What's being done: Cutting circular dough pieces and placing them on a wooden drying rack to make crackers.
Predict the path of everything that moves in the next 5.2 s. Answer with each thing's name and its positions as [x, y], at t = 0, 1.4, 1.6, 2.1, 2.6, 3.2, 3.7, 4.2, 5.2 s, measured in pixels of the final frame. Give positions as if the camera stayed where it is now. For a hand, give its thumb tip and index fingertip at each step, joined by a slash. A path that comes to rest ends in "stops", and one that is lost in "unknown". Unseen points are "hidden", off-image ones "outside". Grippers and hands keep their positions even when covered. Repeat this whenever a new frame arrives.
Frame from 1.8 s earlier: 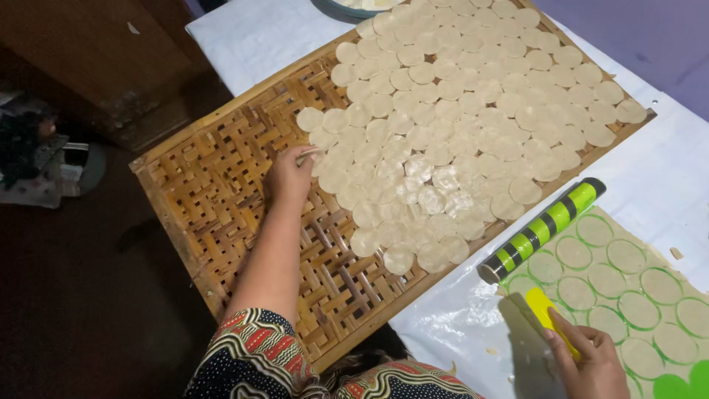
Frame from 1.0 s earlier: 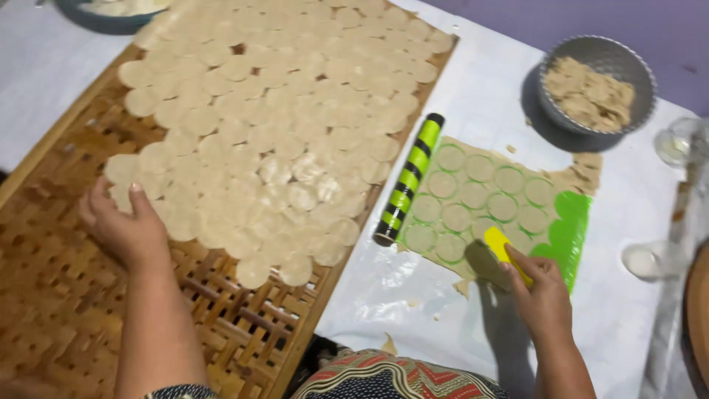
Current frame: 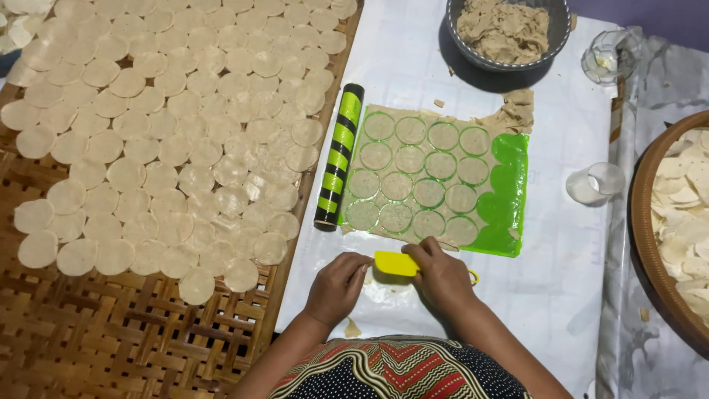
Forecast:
yellow plastic spatula: [412, 267] [504, 167] [516, 151] [540, 100] [555, 97] [506, 159] [497, 155] [438, 170] [371, 231]
round dough disc: [474, 141] [474, 141] [474, 141] [474, 141] [474, 141] [474, 141] [474, 141] [402, 160] [97, 232]
left hand: [364, 268]/[371, 264] [361, 268]/[369, 259] [362, 266]/[370, 257] [362, 265]/[370, 256] [361, 263]/[370, 255] [360, 263]/[369, 254] [358, 263]/[367, 254] [342, 197]/[371, 196] [81, 229]/[78, 219]
right hand: [414, 273]/[404, 252] [484, 181]/[489, 177] [500, 164]/[505, 163] [521, 110]/[520, 99] [531, 100]/[562, 86] [491, 165]/[495, 159] [480, 160]/[485, 151] [428, 188]/[423, 165] [378, 248]/[371, 231]

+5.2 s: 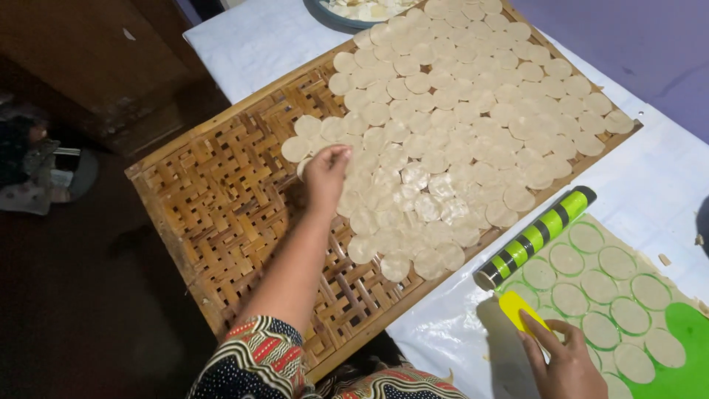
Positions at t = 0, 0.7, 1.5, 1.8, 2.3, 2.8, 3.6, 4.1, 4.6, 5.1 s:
yellow plastic spatula: [527, 321] [533, 332] [652, 395] outside outside [688, 398] [607, 347] [530, 324] [522, 318] [521, 315]
round dough disc: [341, 162] [341, 110] [335, 104] stops
round dough disc: [665, 347] [665, 347] [665, 347] [665, 347] [665, 347] [665, 347] [562, 307] [477, 275] [313, 128] [316, 112]
left hand: [347, 156]/[349, 148] [333, 98]/[335, 98] [428, 184]/[436, 165] [497, 310]/[521, 303] [500, 330]/[519, 323] [501, 334]/[521, 328] [522, 277]/[536, 301] [480, 272]/[483, 266] [306, 121]/[313, 115] [310, 102]/[317, 103]
right hand: [524, 340]/[526, 320] [529, 352]/[535, 332] [636, 396]/[649, 390] outside/[670, 398] [659, 396]/[671, 394] [665, 391]/[675, 387] [585, 358]/[593, 337] [518, 336]/[519, 318] stops

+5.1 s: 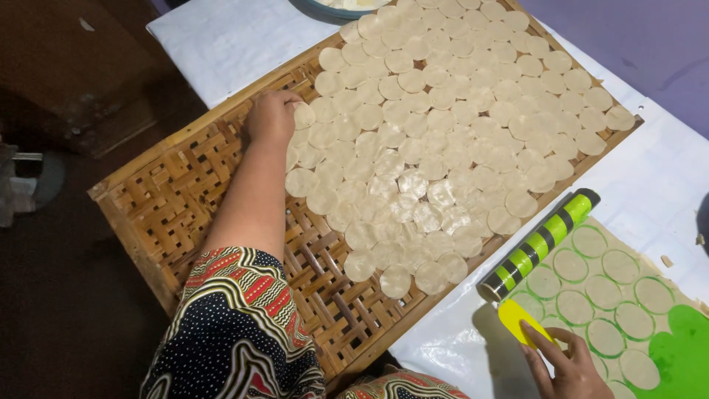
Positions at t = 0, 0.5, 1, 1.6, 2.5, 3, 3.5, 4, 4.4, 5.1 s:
yellow plastic spatula: [527, 329] [583, 353] outside outside [594, 364] [545, 326] [537, 320] [547, 322] outside outside
round dough disc: [639, 369] [639, 369] [639, 369] [639, 369] [537, 319] [397, 205] [277, 137] [263, 136] [270, 129] [270, 129]
left hand: [294, 105]/[302, 105] [336, 128]/[333, 101] [501, 321]/[518, 315] [502, 351]/[521, 350] [533, 309]/[537, 308] [396, 210]/[398, 201] [265, 131]/[269, 127] [249, 133]/[250, 133] [359, 176]/[358, 148] [515, 364]/[522, 362]
right hand: [525, 353]/[527, 330] [570, 369]/[579, 351] outside outside [581, 385]/[585, 362] [538, 348]/[545, 330] [533, 343]/[541, 323] [541, 345]/[548, 324] outside outside/[600, 396]

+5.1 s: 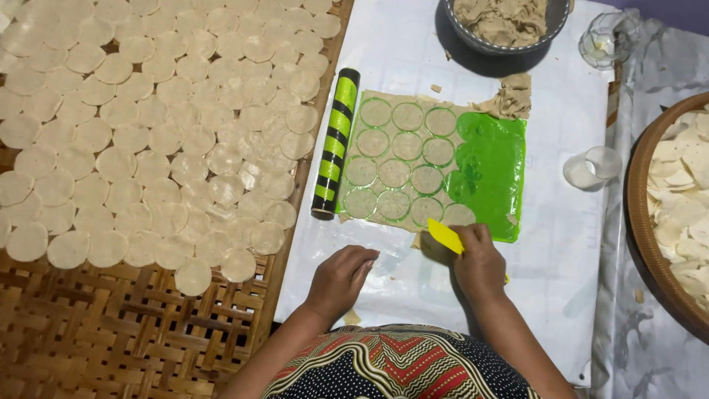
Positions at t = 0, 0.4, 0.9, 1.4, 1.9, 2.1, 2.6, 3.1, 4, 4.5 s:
yellow plastic spatula: [451, 241] [467, 228] [439, 240] [437, 232] [414, 245] [390, 269] [403, 235] [373, 240] [476, 175] [459, 153]
strip of scrap dough: [421, 229] [439, 226] hidden hidden hidden hidden hidden hidden [455, 187] [440, 153]
right hand: [460, 256]/[452, 230] [460, 243]/[460, 228] [454, 252]/[450, 233] [447, 250]/[452, 224] [425, 259]/[425, 233] [408, 266]/[394, 247] [418, 247]/[416, 223] [386, 250]/[378, 220] [459, 193]/[460, 189] [460, 162]/[460, 162]

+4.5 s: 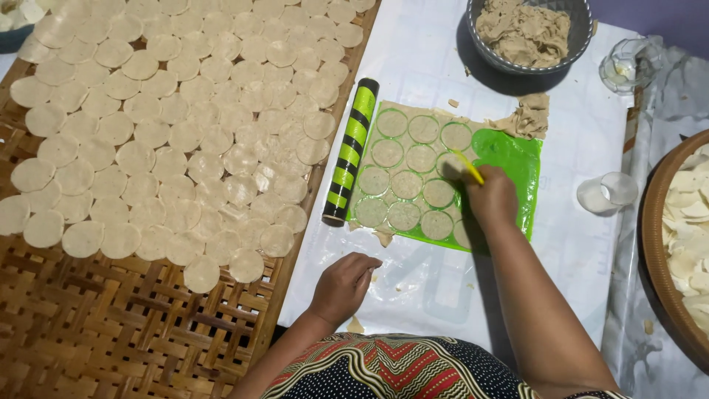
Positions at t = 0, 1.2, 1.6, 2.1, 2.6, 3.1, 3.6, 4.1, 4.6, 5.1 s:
yellow plastic spatula: [471, 170] [513, 136] [450, 222] [472, 184] [535, 98] [534, 150] [503, 266] [495, 262] [481, 250] [489, 257]
round dough disc: [466, 233] [466, 233] [466, 233] [466, 233] [466, 233] [466, 233] [466, 233] [466, 233] [465, 232] [434, 199]
strip of scrap dough: [452, 168] [494, 115] stops
left hand: [368, 269]/[379, 265] [367, 268]/[376, 260] [367, 271]/[376, 261] [367, 272]/[376, 264] [369, 270]/[377, 263] [369, 270]/[379, 261] [368, 271]/[377, 263] [375, 260]/[381, 255] [458, 247]/[459, 230] [435, 202]/[433, 201]
right hand: [471, 178]/[472, 178] [507, 140]/[512, 139] [462, 235]/[462, 214] [463, 204]/[472, 195] [529, 114]/[529, 113] [527, 151]/[535, 136] [484, 276]/[496, 259] [477, 271]/[487, 256] [478, 260]/[482, 253] [489, 265]/[489, 253]

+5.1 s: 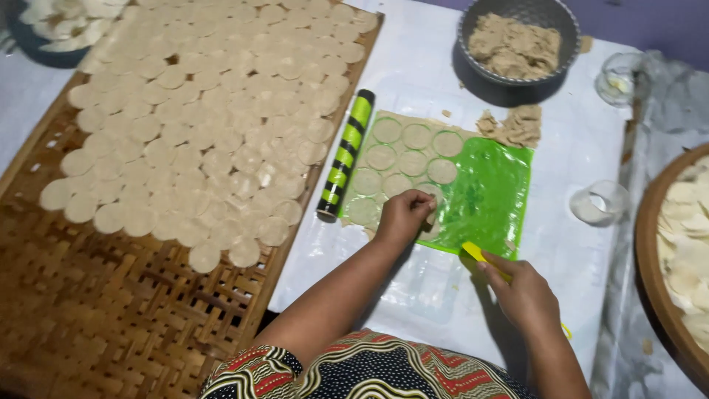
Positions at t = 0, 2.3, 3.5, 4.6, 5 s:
yellow plastic spatula: [485, 262] hidden [468, 255] [466, 250] [442, 241]
round dough disc: [430, 203] [48, 195] stops
round dough disc: [428, 227] [428, 227] [428, 227] [348, 211] [75, 245]
left hand: [432, 207]/[431, 206] [7, 196]/[18, 195] [398, 259]/[405, 235] [336, 211]/[341, 206] [68, 240]/[65, 234]

